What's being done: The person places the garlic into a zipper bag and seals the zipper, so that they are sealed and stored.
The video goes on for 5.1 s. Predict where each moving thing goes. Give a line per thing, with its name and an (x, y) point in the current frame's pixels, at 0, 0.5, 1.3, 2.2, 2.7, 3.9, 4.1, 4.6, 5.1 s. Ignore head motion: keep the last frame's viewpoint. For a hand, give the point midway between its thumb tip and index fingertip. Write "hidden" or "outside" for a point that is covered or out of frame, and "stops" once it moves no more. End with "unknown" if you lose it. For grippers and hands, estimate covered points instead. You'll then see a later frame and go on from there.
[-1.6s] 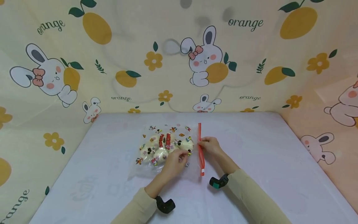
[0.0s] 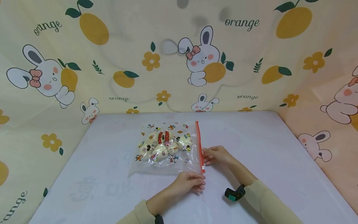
left hand: (208, 180) (207, 173) (210, 170) stops
right hand: (205, 152) (207, 162) (205, 169) (205, 170) (204, 165) (205, 168) (205, 167) (205, 165) (205, 164)

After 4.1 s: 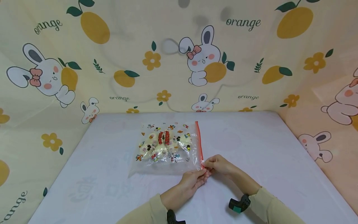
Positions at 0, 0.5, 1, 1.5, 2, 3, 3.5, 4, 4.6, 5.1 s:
right hand: (205, 167) (205, 165) (206, 164) (205, 163) (205, 161) (203, 155) (203, 152) (203, 150) (202, 149) (202, 147)

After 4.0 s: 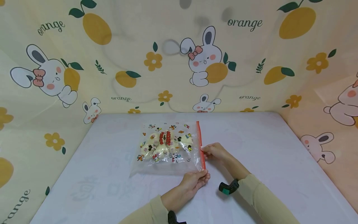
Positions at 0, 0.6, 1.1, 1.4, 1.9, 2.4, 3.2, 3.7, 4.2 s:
right hand: (204, 151) (204, 150) (203, 148) (203, 147) (203, 146) (203, 144) (203, 142) stops

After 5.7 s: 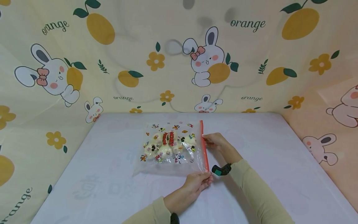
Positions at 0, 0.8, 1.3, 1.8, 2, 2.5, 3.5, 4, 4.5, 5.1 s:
left hand: (215, 173) (218, 176) (218, 178) (219, 178) (219, 179) stops
right hand: (205, 137) (207, 136) (208, 136) (208, 136) (208, 136) (209, 135) (209, 133) (210, 132) stops

